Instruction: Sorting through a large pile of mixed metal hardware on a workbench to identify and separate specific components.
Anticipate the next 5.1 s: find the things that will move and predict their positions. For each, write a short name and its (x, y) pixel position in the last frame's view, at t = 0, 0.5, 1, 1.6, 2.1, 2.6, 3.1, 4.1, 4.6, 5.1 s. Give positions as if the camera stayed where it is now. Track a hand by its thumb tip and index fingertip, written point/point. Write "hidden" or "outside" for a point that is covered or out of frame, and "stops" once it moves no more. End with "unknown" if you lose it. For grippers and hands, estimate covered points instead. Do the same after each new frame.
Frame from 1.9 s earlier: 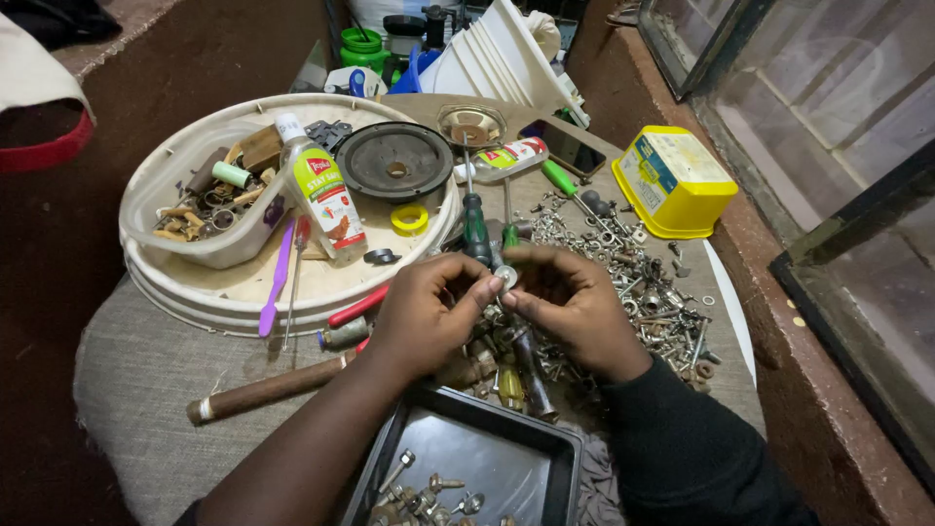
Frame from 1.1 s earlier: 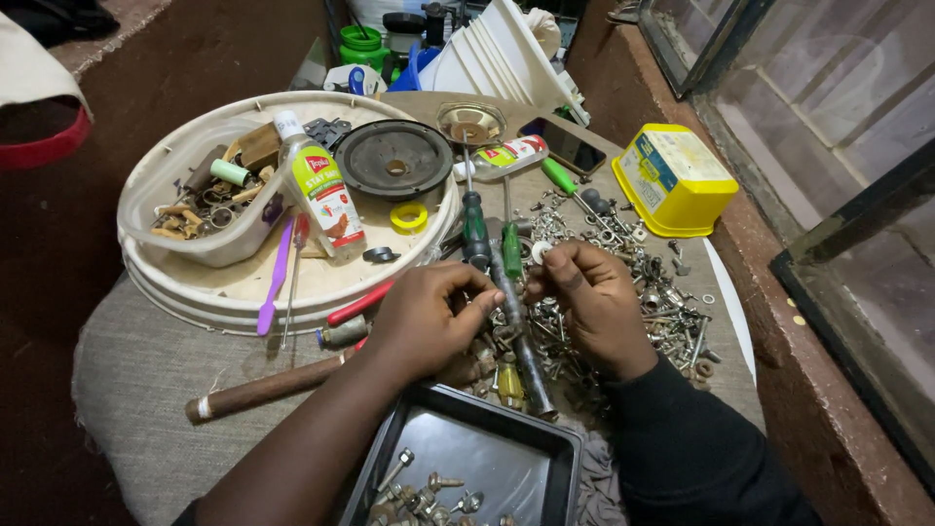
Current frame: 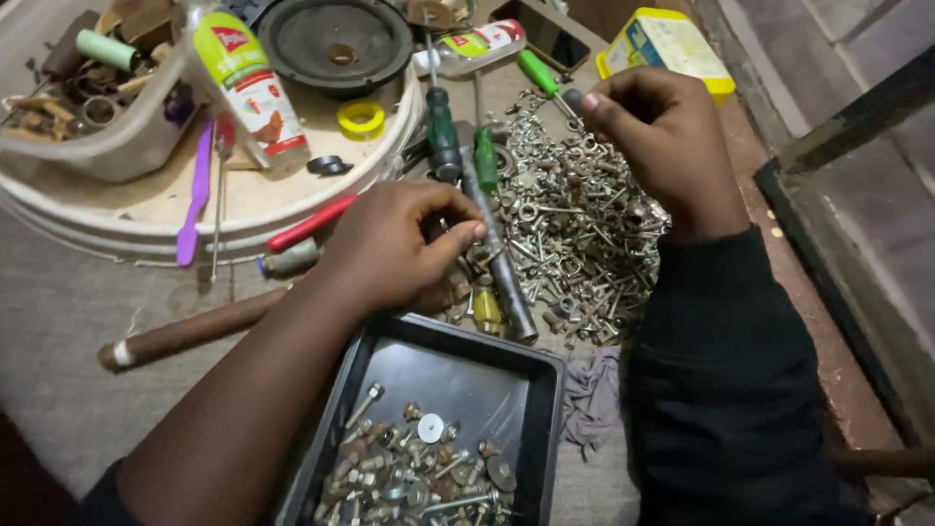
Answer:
small metal nut: hidden hidden hidden hidden hidden hidden hidden hidden (558, 105) (463, 190)
left hand: (480, 230)/(477, 226) (476, 225)/(483, 216) (477, 227)/(485, 217) (477, 230)/(484, 219) (474, 232)/(481, 223) (474, 233)/(481, 222) (475, 233)/(481, 224) (475, 232)/(480, 223) (474, 227)/(481, 214) (453, 201)/(451, 179)
right hand: (581, 100)/(588, 106) (547, 176)/(543, 163) (543, 175)/(542, 119) (546, 156)/(548, 152) (533, 158)/(525, 145) (554, 128)/(552, 119) (537, 160)/(533, 152) (543, 142)/(542, 135) (571, 110)/(563, 89) (463, 197)/(467, 166)

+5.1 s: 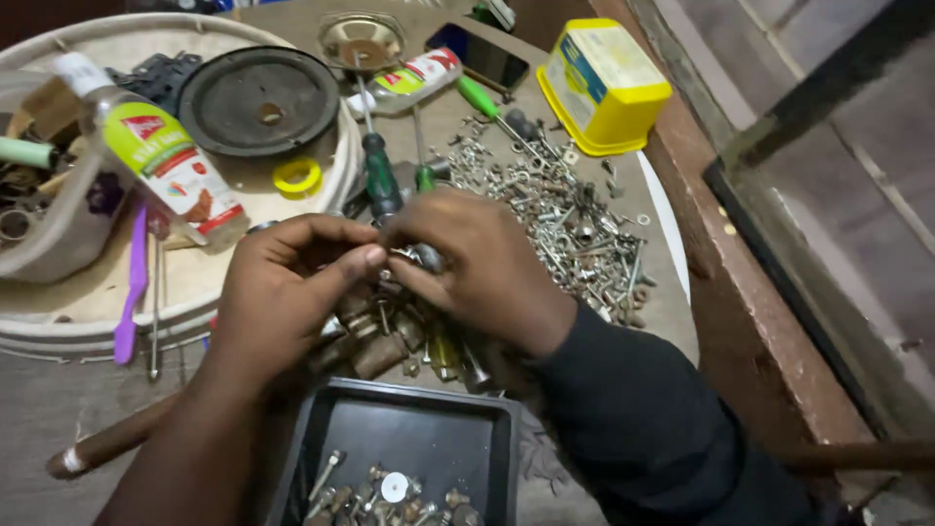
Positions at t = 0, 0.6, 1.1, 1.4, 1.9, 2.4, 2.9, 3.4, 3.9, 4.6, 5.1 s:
small metal nut: (384, 251) (375, 240) (344, 220) (359, 224) (378, 223) (394, 231) (400, 233) (407, 235) (415, 238) (398, 229) (406, 230)
small silver bolt: hidden hidden hidden hidden hidden (539, 159) (462, 230) (438, 231) (425, 240) (408, 231) (412, 232)
left hand: (380, 260)/(375, 237) (373, 267)/(365, 247) (335, 216)/(335, 199) (352, 225)/(356, 212) (380, 243)/(364, 203) (398, 250)/(387, 204) (387, 245)/(399, 210) (399, 253)/(401, 208) (407, 235)/(400, 225) (390, 230)/(408, 218) (404, 242)/(408, 220)
right hand: (381, 263)/(379, 233) (511, 186)/(501, 155) (549, 203)/(546, 197) (549, 217)/(539, 205) (531, 211)/(553, 205) (553, 162)/(551, 160) (473, 231)/(483, 223) (443, 241)/(432, 215) (435, 249)/(430, 235) (425, 240)/(420, 229) (431, 237)/(419, 232)

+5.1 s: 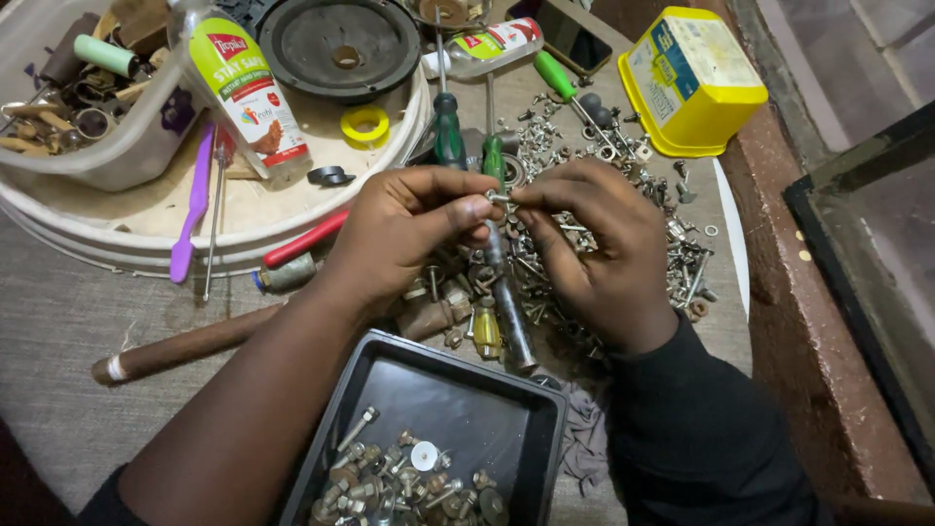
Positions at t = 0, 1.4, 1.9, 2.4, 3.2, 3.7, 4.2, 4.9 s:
small metal nut: (489, 196) (494, 201) (483, 207) (493, 219) (463, 176) (473, 201) (480, 216) (483, 214)
left hand: (486, 208)/(492, 185) (493, 209)/(492, 200) (481, 208)/(487, 204) (493, 218)/(495, 208) (453, 172)/(467, 170) (467, 200)/(468, 190) (476, 216)/(476, 203) (480, 215)/(481, 200)
right hand: (526, 204)/(517, 196) (622, 192)/(628, 177) (607, 203)/(607, 183) (602, 211)/(602, 192) (725, 164)/(729, 156) (735, 176)/(727, 158) (608, 191)/(605, 176) (589, 175)/(580, 165)

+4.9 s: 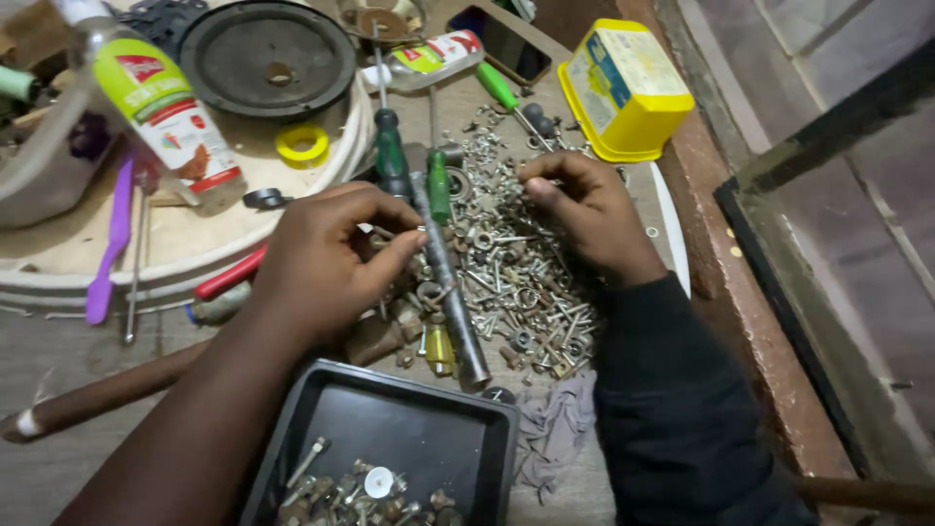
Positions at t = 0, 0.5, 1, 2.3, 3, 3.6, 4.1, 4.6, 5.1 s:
small metal nut: (422, 229) (411, 216) hidden (433, 224) (435, 227) (445, 230) (447, 232) stops
short metal screw: hidden (518, 191) (493, 187) (440, 223) (444, 227) (449, 230) (451, 231) (453, 233) hidden
left hand: (419, 230)/(420, 216) (409, 222)/(419, 204) (417, 205)/(430, 196) (429, 228)/(434, 220) (426, 223)/(430, 216) (429, 232)/(442, 222) (436, 240)/(451, 239) (433, 236)/(445, 226) (438, 242)/(453, 239)
right hand: (530, 184)/(521, 174) (530, 187)/(524, 179) (505, 191)/(500, 179) (445, 219)/(442, 214) (446, 232)/(450, 222) (453, 230)/(454, 218) (461, 228)/(451, 248) (453, 234)/(459, 227) (475, 222)/(462, 253)

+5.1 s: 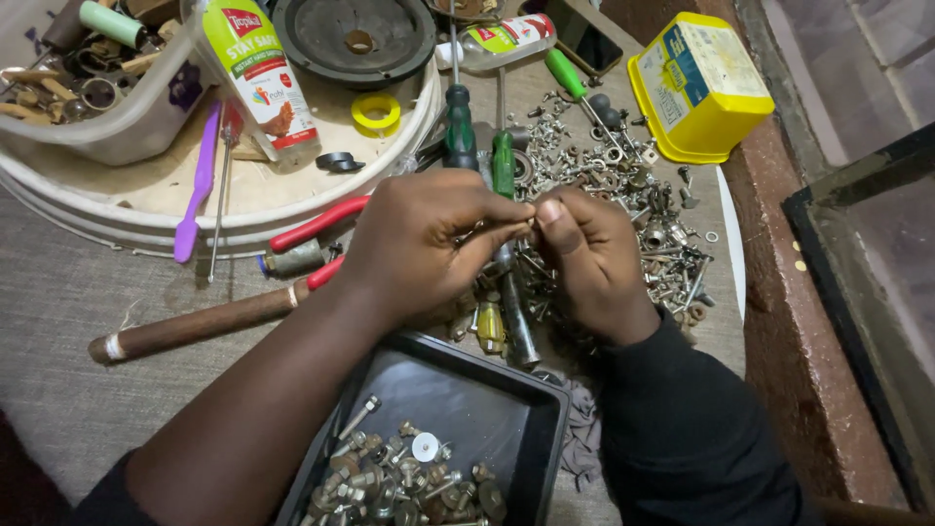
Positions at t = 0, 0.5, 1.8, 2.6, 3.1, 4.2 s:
left hand: (517, 221)/(535, 219) (515, 217)/(531, 214) (515, 220)/(528, 220) (514, 217)/(526, 216) (509, 209)/(520, 199) (506, 211)/(524, 200)
right hand: (552, 206)/(532, 236) (537, 213)/(531, 217) (547, 204)/(525, 232) (535, 204)/(521, 224) (529, 210)/(529, 198) (523, 209)/(523, 197)

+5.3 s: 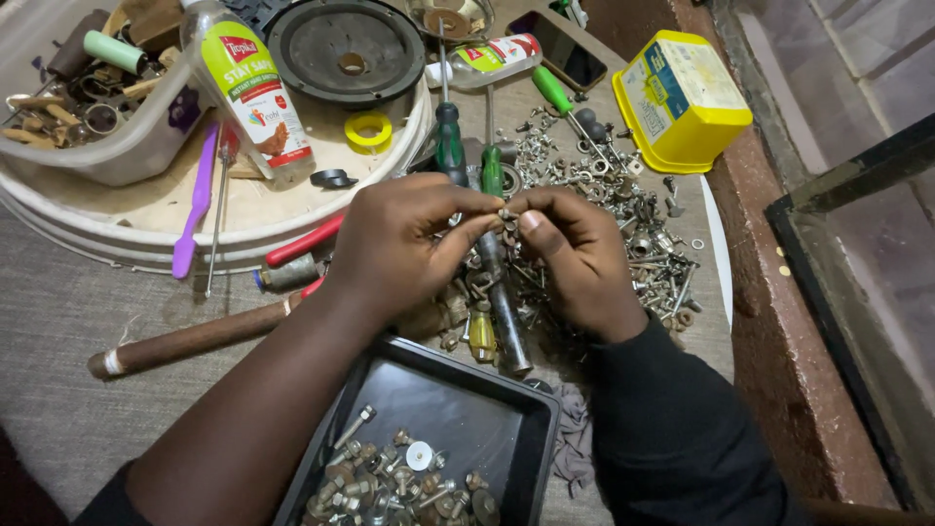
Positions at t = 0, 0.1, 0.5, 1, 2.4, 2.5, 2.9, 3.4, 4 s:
left hand: (490, 216)/(504, 208) (492, 222)/(504, 210) (476, 200)/(495, 196) (496, 236)/(499, 226) (493, 231)/(506, 225) (499, 227)/(509, 224) (501, 229)/(513, 223) (505, 240)/(518, 232) (499, 244)/(511, 232)
right hand: (525, 213)/(502, 213) (518, 216)/(506, 212) (495, 329)/(480, 315) (699, 165)/(730, 141) (596, 232)/(599, 206) (607, 222)/(602, 191) (553, 258)/(534, 206) (536, 281)/(537, 269) (600, 164)/(589, 142)

